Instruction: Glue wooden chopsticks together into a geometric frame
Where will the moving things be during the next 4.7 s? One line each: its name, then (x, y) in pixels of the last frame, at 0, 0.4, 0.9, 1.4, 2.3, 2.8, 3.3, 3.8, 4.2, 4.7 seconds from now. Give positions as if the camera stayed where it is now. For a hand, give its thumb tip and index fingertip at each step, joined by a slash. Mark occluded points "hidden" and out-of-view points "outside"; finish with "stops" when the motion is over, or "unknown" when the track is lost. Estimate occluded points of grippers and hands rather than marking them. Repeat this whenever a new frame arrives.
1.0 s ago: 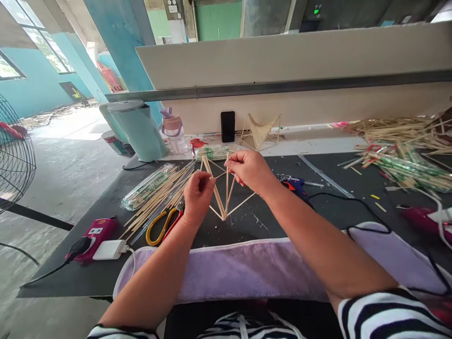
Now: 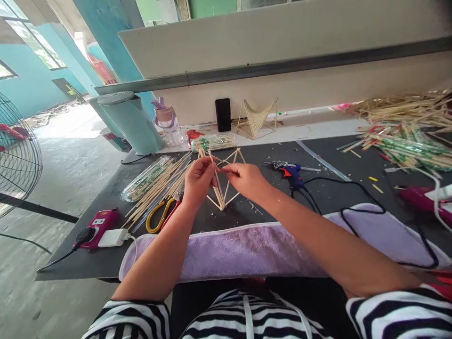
single wooden chopstick: (216, 176) (213, 174) (202, 187) (229, 197) (93, 273) (130, 255) (149, 232) (219, 208) (239, 212) (233, 220)
red and yellow scissors: (168, 206) (168, 206) (168, 206) (168, 206) (175, 203) (178, 202) (181, 211) (305, 211) (314, 203) (292, 216)
left hand: (216, 163)/(216, 161) (208, 158)/(206, 161) (204, 166)/(205, 167) (236, 177)/(234, 182) (103, 233)/(106, 232) (137, 227)/(140, 228) (160, 205)/(163, 208) (238, 189)/(238, 187) (256, 184)/(257, 185) (260, 191)/(258, 189)
right hand: (226, 174)/(217, 172) (229, 192)/(221, 191) (285, 164)/(288, 163) (288, 173)/(293, 172) unknown

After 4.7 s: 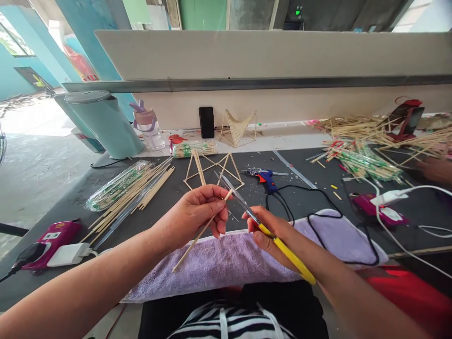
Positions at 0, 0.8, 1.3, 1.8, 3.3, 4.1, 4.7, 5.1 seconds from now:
single wooden chopstick: (203, 231) (194, 232) (192, 238) (190, 236) (189, 237) (184, 247) (137, 222) (96, 200)
red and yellow scissors: (260, 225) (254, 228) (250, 238) (247, 238) (255, 247) (253, 247) (218, 241) (199, 237)
left hand: (230, 201)/(230, 199) (228, 203)/(231, 206) (226, 210)/(227, 225) (221, 209)/(223, 219) (226, 214)/(228, 225) (228, 216)/(230, 226) (234, 226)/(233, 238) (91, 132)/(126, 123)
right hand: (248, 236)/(245, 223) (240, 231)/(242, 227) (236, 239)/(237, 232) (233, 239)/(238, 236) (239, 245)/(241, 243) (237, 250)/(240, 244) unknown

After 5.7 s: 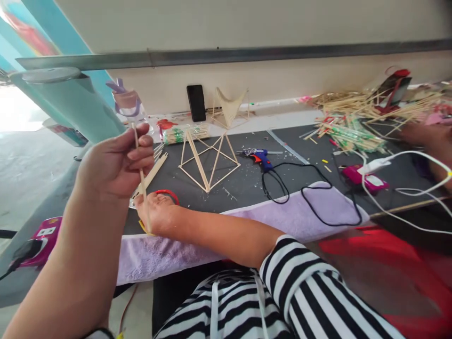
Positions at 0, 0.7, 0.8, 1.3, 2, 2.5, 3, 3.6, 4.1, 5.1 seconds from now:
single wooden chopstick: (141, 177) (196, 170) (194, 170) (212, 176) (220, 165) (220, 165) (219, 165) (216, 165) (216, 169) (210, 175)
blue hot glue gun: (259, 157) (259, 157) (259, 157) (259, 157) (259, 157) (259, 157) (259, 157) (259, 157) (259, 157) (252, 143)
open geometric chopstick frame: (208, 161) (208, 161) (208, 161) (208, 161) (210, 161) (210, 162) (210, 170) stops
left hand: (137, 132)/(144, 127) (183, 137)/(190, 140) (182, 140)/(187, 140) (211, 159)/(208, 156) (199, 146)/(178, 132) (191, 140)/(191, 136) (195, 144)/(191, 136) (211, 159)/(209, 159) (219, 159)/(213, 168) (216, 161)/(212, 169)
right hand: (141, 218)/(142, 204) (232, 158)/(228, 160) (228, 166)/(224, 169) (214, 193)/(214, 192) (222, 175)/(222, 179) (221, 175)/(222, 180) (221, 179)/(222, 181) (219, 180)/(221, 181) (235, 165)/(232, 172) (252, 151)/(248, 148)

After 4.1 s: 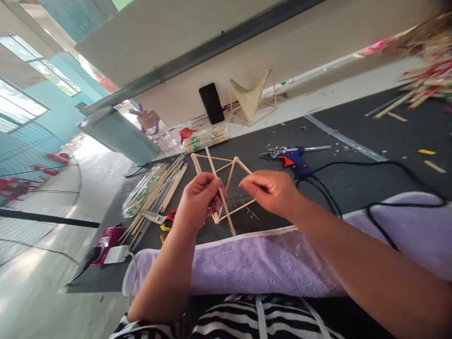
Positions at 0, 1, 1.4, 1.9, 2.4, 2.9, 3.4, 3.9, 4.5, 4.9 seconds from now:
single wooden chopstick: (220, 190) (212, 199) (206, 202) (206, 200) (208, 200) (208, 200) (209, 200) (209, 200) (170, 183) (171, 178)
blue hot glue gun: (292, 158) (262, 153) (271, 151) (268, 152) (269, 153) (269, 154) (269, 153) (269, 152) (247, 192) (246, 195)
left hand: (222, 179)/(219, 187) (217, 182)/(216, 190) (212, 182)/(210, 190) (211, 182)/(210, 190) (212, 183)/(212, 190) (213, 183)/(212, 191) (213, 184)/(215, 191) (213, 185)/(216, 193) (159, 165)/(164, 170) (166, 166)/(171, 171)
right hand: (245, 182)/(244, 189) (265, 165)/(260, 159) (260, 171)/(260, 152) (259, 168)/(261, 138) (258, 169)/(259, 147) (258, 168)/(257, 151) (258, 168)/(258, 160) (258, 166)/(257, 158) (246, 204)/(234, 178) (243, 206)/(232, 184)

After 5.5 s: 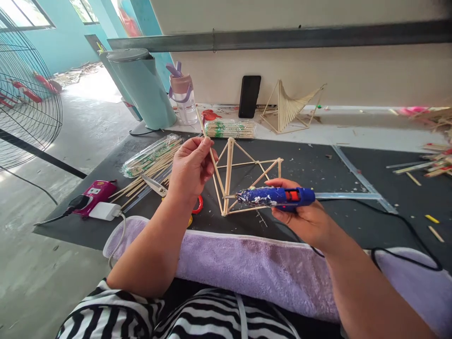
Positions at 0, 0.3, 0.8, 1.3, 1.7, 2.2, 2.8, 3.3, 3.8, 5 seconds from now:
single wooden chopstick: (210, 153) (211, 153) (210, 160) (211, 164) (238, 180) (243, 180) (241, 173) stops
blue hot glue gun: (278, 198) (279, 197) (306, 185) (305, 172) (304, 180) stops
left hand: (214, 137)/(211, 146) (214, 137)/(211, 146) (209, 133)/(211, 143) (219, 138)/(219, 148) (246, 162)/(244, 170) (253, 167)/(247, 173) (231, 154)/(226, 154) (224, 154)/(221, 152) (243, 171)/(238, 174) (243, 169)/(237, 173)
right hand: (269, 209)/(264, 186) (269, 207)/(265, 184) (288, 199)/(284, 176) (299, 168)/(298, 172) (315, 172)/(314, 183) (242, 200)/(247, 206) (234, 193)/(236, 199) (234, 193)/(233, 198) (235, 193)/(234, 199) (240, 182)/(241, 184)

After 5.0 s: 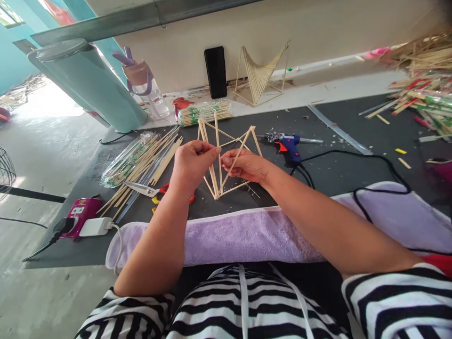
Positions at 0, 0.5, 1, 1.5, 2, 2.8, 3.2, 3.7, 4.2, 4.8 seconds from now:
single wooden chopstick: (218, 153) (217, 151) (214, 152) (212, 154) (209, 155) (207, 155) (207, 154) (207, 156) (206, 157) (201, 156)
left hand: (221, 149)/(217, 155) (218, 148)/(216, 153) (192, 132)/(185, 129) (200, 136)/(194, 128) (199, 137)/(195, 126) (205, 137)/(195, 124) (212, 143)/(204, 139) (204, 134)/(208, 133) (203, 135)/(204, 136) (200, 136)/(202, 140)
right hand: (221, 162)/(225, 165) (217, 162)/(219, 164) (214, 164)/(216, 165) (211, 164)/(212, 167) (207, 165)/(211, 166) (205, 164)/(209, 167) (205, 165)/(210, 167) (205, 165)/(207, 166) (204, 166)/(207, 166) (200, 168)/(203, 170)

